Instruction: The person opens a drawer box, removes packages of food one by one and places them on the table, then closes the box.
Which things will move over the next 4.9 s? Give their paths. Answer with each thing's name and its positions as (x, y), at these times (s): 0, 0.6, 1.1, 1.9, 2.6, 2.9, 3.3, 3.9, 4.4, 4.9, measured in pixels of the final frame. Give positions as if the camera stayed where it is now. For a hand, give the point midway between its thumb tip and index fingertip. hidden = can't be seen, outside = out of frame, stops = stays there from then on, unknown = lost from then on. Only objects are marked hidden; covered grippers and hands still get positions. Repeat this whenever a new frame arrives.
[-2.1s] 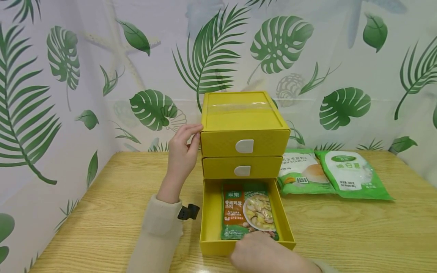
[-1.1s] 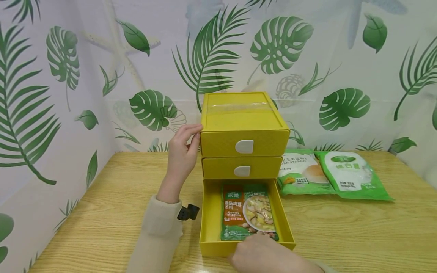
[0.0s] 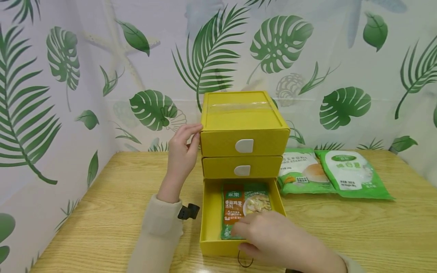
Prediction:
green and orange soup mix packet: (248, 210) (248, 210) (248, 210) (246, 211) (237, 210) (232, 209) stops
right hand: (244, 236) (252, 216) (261, 210) (260, 219) (254, 218) (250, 217) (251, 217) (251, 215) (250, 201) (253, 192)

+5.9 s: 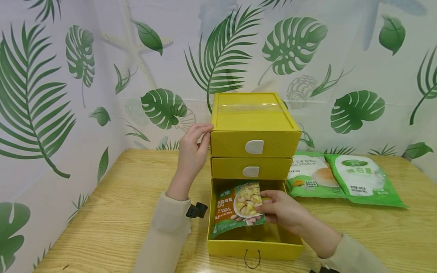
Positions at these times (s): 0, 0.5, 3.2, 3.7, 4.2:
green and orange soup mix packet: (239, 208) (247, 208) (342, 206) (337, 217) (337, 225)
right hand: (260, 195) (270, 193) (359, 192) (352, 200) (351, 206)

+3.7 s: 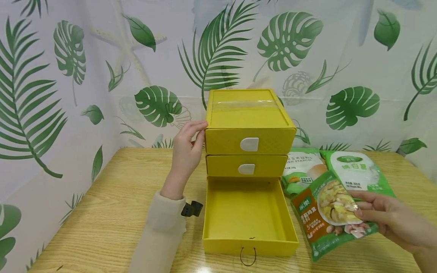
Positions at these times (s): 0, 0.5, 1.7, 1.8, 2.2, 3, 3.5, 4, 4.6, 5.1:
green and orange soup mix packet: (331, 214) (332, 221) (331, 232) stops
right hand: (346, 196) (345, 203) (351, 224) (351, 224) (351, 223) (349, 221) (341, 205) (324, 192) (306, 180) (295, 190)

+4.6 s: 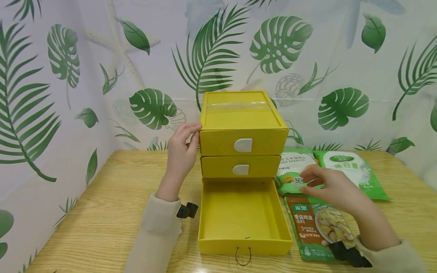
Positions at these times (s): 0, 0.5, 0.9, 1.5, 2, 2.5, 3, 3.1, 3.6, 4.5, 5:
yellow drawer with black loop handle: (242, 218) (242, 218) (242, 218) (242, 218) (242, 218) (242, 218) (243, 218) (243, 218) (243, 218) (243, 212) (243, 208)
right hand: (298, 179) (288, 189) (278, 204) (266, 232) (260, 256) (252, 265) (249, 265) (248, 265) (247, 263) (248, 254) (249, 244)

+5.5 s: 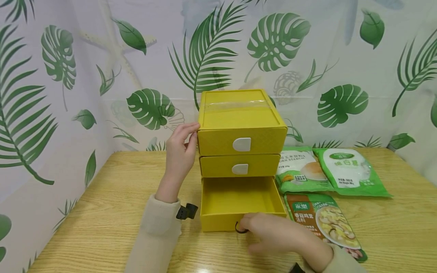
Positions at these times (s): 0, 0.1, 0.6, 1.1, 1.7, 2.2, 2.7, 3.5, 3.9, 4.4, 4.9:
yellow drawer with black loop handle: (242, 203) (243, 203) (240, 199) (242, 198) (241, 196) (240, 194) (239, 192) (238, 189) stops
right hand: (248, 233) (247, 230) (244, 220) (253, 214) (250, 209) (244, 210) (245, 202) (246, 195) stops

